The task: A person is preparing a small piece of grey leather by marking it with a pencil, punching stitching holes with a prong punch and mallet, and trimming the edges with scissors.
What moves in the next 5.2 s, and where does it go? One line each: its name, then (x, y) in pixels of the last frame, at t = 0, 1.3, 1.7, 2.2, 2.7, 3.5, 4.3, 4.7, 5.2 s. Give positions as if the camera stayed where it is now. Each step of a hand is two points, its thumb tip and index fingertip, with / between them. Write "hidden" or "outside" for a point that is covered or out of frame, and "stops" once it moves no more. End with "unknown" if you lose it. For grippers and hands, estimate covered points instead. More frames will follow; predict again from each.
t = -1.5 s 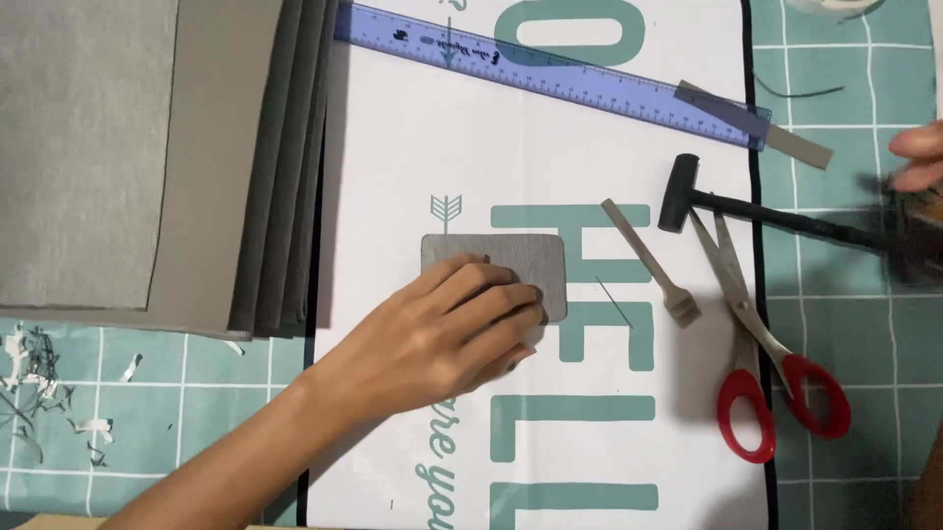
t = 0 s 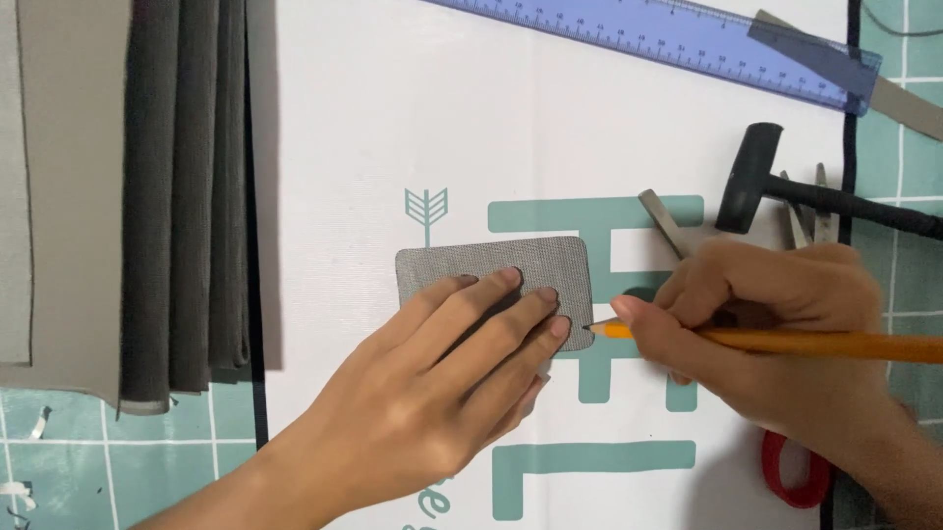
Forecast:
small grey leather piece: (495, 294) (495, 292) (496, 290) (497, 291) (489, 301) (486, 305) (485, 314) (486, 297) (560, 342)
yellow pencil: (781, 342) (756, 351) (758, 343) (811, 315) (796, 219) (824, 204) stops
left hand: (546, 363)/(555, 324) (547, 353)/(553, 317) (545, 350)/(560, 321) (551, 358)/(558, 320) (534, 359)/(539, 346) (535, 357)/(538, 341) (541, 365)/(543, 332) (509, 327)/(556, 317) (561, 314)/(595, 247)
right hand: (617, 306)/(678, 355) (630, 316)/(693, 362) (630, 313)/(688, 366) (757, 326)/(723, 308) (841, 171)/(778, 132) (657, 312)/(626, 292) (647, 308)/(629, 291) (659, 314)/(641, 290) (650, 328)/(636, 291)

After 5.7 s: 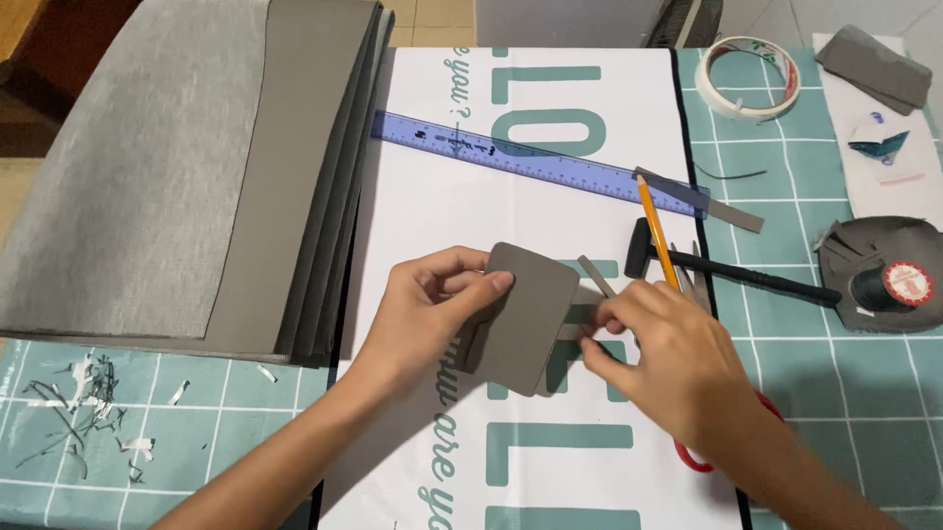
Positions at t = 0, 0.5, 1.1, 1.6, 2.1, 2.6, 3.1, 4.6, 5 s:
small grey leather piece: (523, 318) (517, 311) (508, 314) (507, 327) (527, 364) (531, 366) (528, 339) (512, 328) (518, 333)
left hand: (507, 282)/(504, 285) (499, 290)/(511, 264) (496, 292)/(500, 274) (491, 287)/(498, 291) (519, 323)/(528, 305) (522, 332)/(534, 315) (517, 329)/(520, 302) (476, 363)/(515, 357) (495, 352)/(514, 358)
right hand: (590, 343)/(599, 326) (602, 333)/(603, 331) (608, 331)/(606, 329) (595, 317)/(592, 302) (568, 320)/(567, 321) (584, 333)/(569, 342) (576, 336)/(567, 340) (581, 369)/(582, 377) (578, 367)/(582, 375)

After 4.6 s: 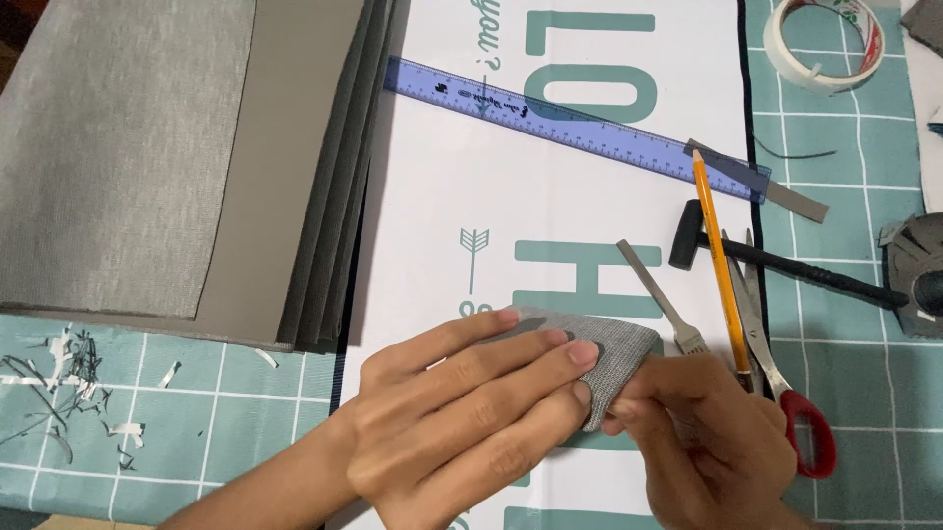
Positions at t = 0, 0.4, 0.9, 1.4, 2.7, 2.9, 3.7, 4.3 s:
small grey leather piece: (582, 361) (587, 365) (551, 305) (548, 286) (546, 281) (545, 282) (540, 280) (538, 280)
left hand: (542, 413)/(578, 392) (562, 393)/(575, 391) (565, 368)/(571, 362) (566, 331)/(567, 330) (568, 322)/(577, 321) (584, 342)/(581, 324) (573, 346)/(575, 325) (557, 343)/(567, 329)
right hand: (632, 387)/(631, 393) (630, 385)/(631, 392) (609, 348)/(608, 355) (588, 325)/(606, 355) (610, 313)/(609, 302) (611, 326)/(613, 313) (599, 317)/(599, 314) (589, 320)/(581, 310)

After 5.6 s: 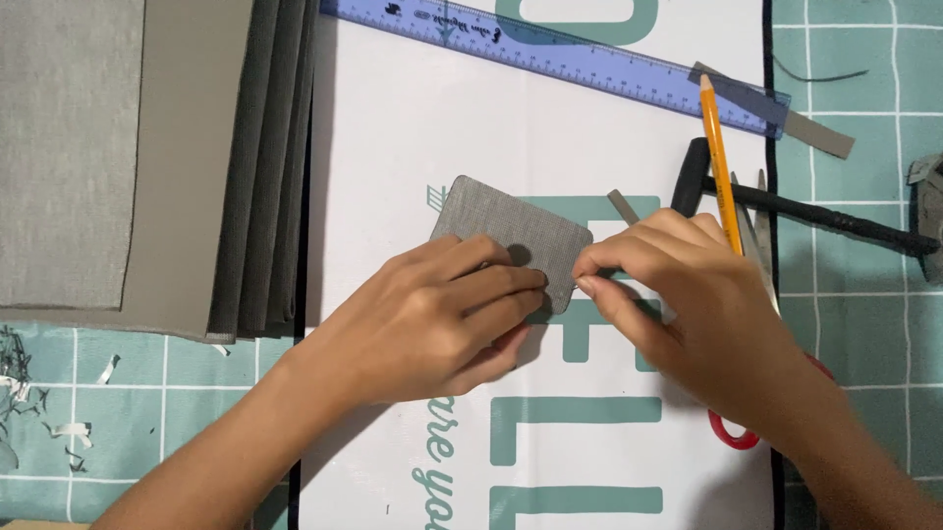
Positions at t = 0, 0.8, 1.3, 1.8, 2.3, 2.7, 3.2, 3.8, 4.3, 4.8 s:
small grey leather piece: (510, 241) (513, 238) (517, 254) (529, 280) (539, 258) (550, 248) (539, 247) (578, 308) (580, 350) (587, 377)
thin sewing needle: (576, 283) (600, 256) hidden hidden hidden hidden hidden hidden (618, 314) (608, 330)
left hand: (537, 322)/(541, 299) (526, 274)/(535, 269) (546, 296)/(540, 284) (553, 355)/(561, 348) (538, 366)/(553, 390) (567, 363)/(603, 368) (524, 347)/(564, 380) (528, 295)/(529, 272) (548, 311)/(569, 281) (561, 336)/(589, 299)
right hand: (585, 284)/(583, 284) (628, 268)/(610, 273) (641, 262)/(611, 268) (702, 287)/(670, 295) (736, 332)/(710, 358) (722, 371)/(700, 383) (712, 361)/(684, 378) (697, 278)/(666, 275) (625, 338)/(700, 324) (627, 345)/(724, 324)

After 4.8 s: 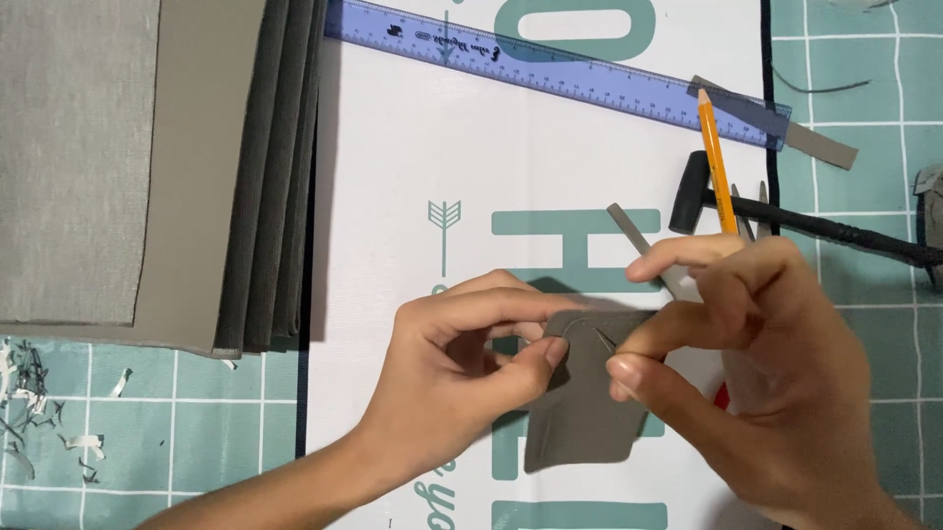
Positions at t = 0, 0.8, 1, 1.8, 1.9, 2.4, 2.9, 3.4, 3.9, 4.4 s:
small grey leather piece: (586, 389) (587, 389) (587, 389) (600, 348) (586, 341) (580, 364) (594, 378) (567, 337) (544, 291) (546, 242)
left hand: (561, 348)/(587, 312) (576, 358)/(588, 321) (579, 363)/(589, 327) (556, 382)/(579, 368) (561, 385)/(577, 386) (543, 429)/(586, 429) (579, 406)/(589, 438) (505, 469)/(569, 420) (534, 367)/(528, 384) (538, 322)/(550, 315)
right hand: (626, 357)/(721, 337) (627, 364)/(712, 333) (627, 365)/(719, 335) (621, 396)/(735, 388) (618, 405)/(745, 405) (602, 409)/(747, 451) (696, 336)/(721, 431) (605, 417)/(642, 372) (608, 344)/(617, 317) (599, 299)/(601, 264)

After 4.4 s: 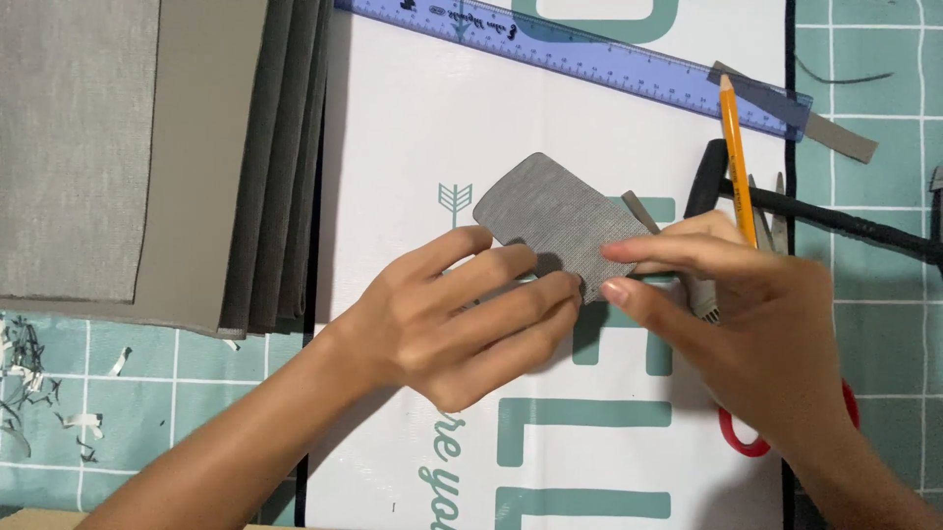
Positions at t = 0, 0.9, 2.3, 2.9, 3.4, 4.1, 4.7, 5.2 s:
small grey leather piece: (560, 228) (546, 223) (548, 188) (581, 340) (573, 371) (622, 374) (634, 385) (635, 399)
thin sewing needle: hidden hidden hidden (615, 294) (601, 286) (626, 366) (638, 348) (639, 308)
left hand: (553, 309)/(563, 303) (568, 281)/(579, 282) (570, 249)/(573, 247) (588, 309)/(589, 271) (576, 285)/(574, 291) (612, 376)/(616, 357) (625, 365)/(620, 349) (612, 334)/(616, 323)
right hand: (610, 289)/(613, 253) (608, 276)/(607, 248) (622, 261)/(606, 237) (646, 310)/(655, 301) (634, 290)/(617, 305) (641, 340)/(627, 349) (657, 296)/(637, 335) (658, 265)/(640, 311)

